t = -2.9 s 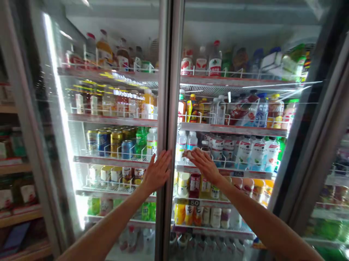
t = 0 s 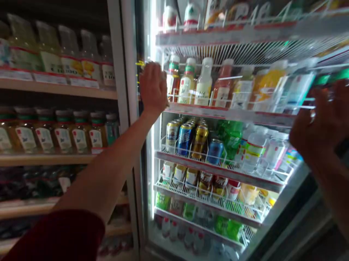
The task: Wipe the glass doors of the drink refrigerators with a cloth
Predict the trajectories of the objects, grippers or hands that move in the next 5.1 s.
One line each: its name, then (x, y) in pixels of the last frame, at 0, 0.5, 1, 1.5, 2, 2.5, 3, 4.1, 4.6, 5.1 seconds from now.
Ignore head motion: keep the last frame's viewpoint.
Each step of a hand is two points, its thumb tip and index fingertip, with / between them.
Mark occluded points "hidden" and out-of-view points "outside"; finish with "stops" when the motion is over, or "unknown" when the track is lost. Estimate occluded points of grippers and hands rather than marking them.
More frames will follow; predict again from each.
crumpled beige cloth: (155, 76) (147, 105) (205, 133) (203, 122) (241, 131) (275, 161) (252, 151) (172, 135) (199, 147) (187, 151)
left hand: (175, 88)/(173, 73) (149, 107)/(139, 96) (209, 140)/(206, 127) (228, 130)/(223, 116) (240, 140)/(246, 125) (267, 166)/(282, 156) (241, 156)/(255, 146) (181, 145)/(178, 132) (198, 157)/(203, 144) (183, 154)/(183, 142)

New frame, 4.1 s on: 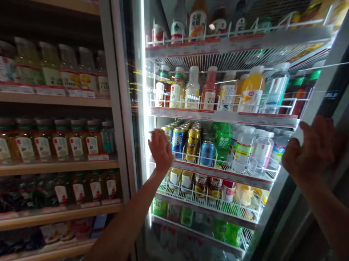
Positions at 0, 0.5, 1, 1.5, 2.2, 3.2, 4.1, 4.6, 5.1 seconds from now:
crumpled beige cloth: (161, 138) (187, 148) (177, 152) (168, 151) (208, 136) (176, 107) (211, 148) (171, 141) (161, 91)
left hand: (171, 146)/(167, 134) (187, 157)/(190, 145) (173, 155)/(172, 143) (168, 156)/(170, 145) (197, 138)/(205, 127) (187, 121)/(188, 105) (199, 150)/(207, 140) (178, 152)/(180, 142) (168, 97)/(163, 84)
right hand: (288, 141)/(300, 122) (269, 121)/(281, 98) (243, 105)/(252, 81) (244, 105)/(251, 82) (243, 104)/(251, 83) (244, 104)/(251, 84) (245, 105)/(251, 85) (246, 105)/(252, 85) (249, 106)/(253, 85)

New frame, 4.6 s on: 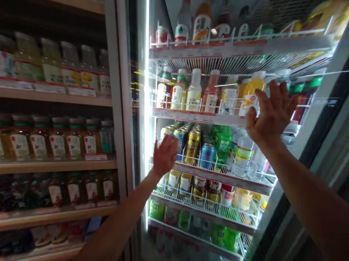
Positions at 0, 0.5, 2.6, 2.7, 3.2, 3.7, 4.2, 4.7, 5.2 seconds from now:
crumpled beige cloth: (171, 144) (164, 93) hidden hidden (241, 178) (256, 180) (253, 114) (197, 147) (189, 159)
left hand: (178, 155)/(181, 144) (170, 99)/(165, 85) (187, 182)/(185, 162) unknown

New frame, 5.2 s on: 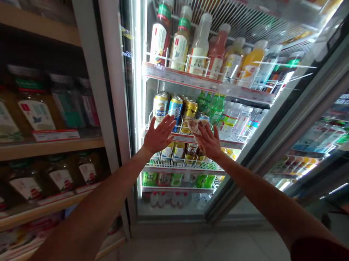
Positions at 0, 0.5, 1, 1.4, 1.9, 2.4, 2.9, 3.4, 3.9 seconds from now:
crumpled beige cloth: (197, 127) (196, 126) (188, 153) (201, 146) (218, 121) (180, 139) (156, 162) (157, 181) (160, 183)
left hand: (174, 136)/(177, 122) (174, 137)/(176, 121) (174, 137)/(176, 121) (174, 137)/(177, 122) (173, 136)/(177, 122) (165, 144)/(170, 133) (138, 153)/(142, 144) (146, 159)/(143, 153) (154, 196)/(154, 188)
right hand: (197, 141)/(192, 131) (197, 141)/(191, 131) (194, 158)/(185, 154) (203, 155)/(197, 148) (210, 138)/(218, 125) (185, 150)/(181, 141) (163, 168)/(157, 162) (162, 178)/(155, 174) (159, 189)/(155, 185)

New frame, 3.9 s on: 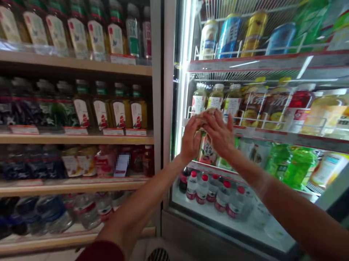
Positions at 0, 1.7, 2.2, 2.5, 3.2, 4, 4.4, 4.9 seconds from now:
crumpled beige cloth: (207, 117) (227, 110) (237, 114) (225, 98) (208, 83) outside (277, 129) outside
left hand: (197, 132)/(199, 118) (222, 112)/(223, 104) (227, 120)/(237, 109) (221, 105)/(226, 88) (219, 95)/(216, 76) (218, 125)/(213, 105) (217, 135)/(215, 118) (218, 148)/(222, 135)
right hand: (204, 136)/(198, 130) (268, 132)/(271, 117) (268, 137)/(270, 121) (269, 137)/(272, 121) (283, 137)/(302, 117) (336, 128)/outside (270, 144)/(277, 129) (318, 162)/outside

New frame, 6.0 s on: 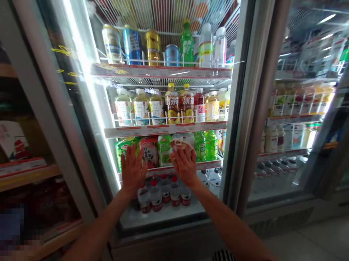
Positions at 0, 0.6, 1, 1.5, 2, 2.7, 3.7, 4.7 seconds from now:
crumpled beige cloth: (181, 148) (198, 128) (143, 115) (101, 138) (147, 159) (161, 175) (185, 136) (225, 139)
left hand: (147, 162)/(143, 149) (147, 165)/(143, 152) (116, 180)/(110, 167) (96, 192)/(89, 179) (121, 181)/(117, 169) (154, 173)/(152, 169) (150, 171)/(148, 157) (160, 173)/(161, 161)
right hand: (182, 159)/(180, 147) (186, 141)/(190, 128) (142, 142)/(136, 128) (110, 159)/(98, 150) (151, 167)/(145, 159) (181, 169)/(172, 161) (181, 147)/(177, 135) (215, 148)/(222, 136)

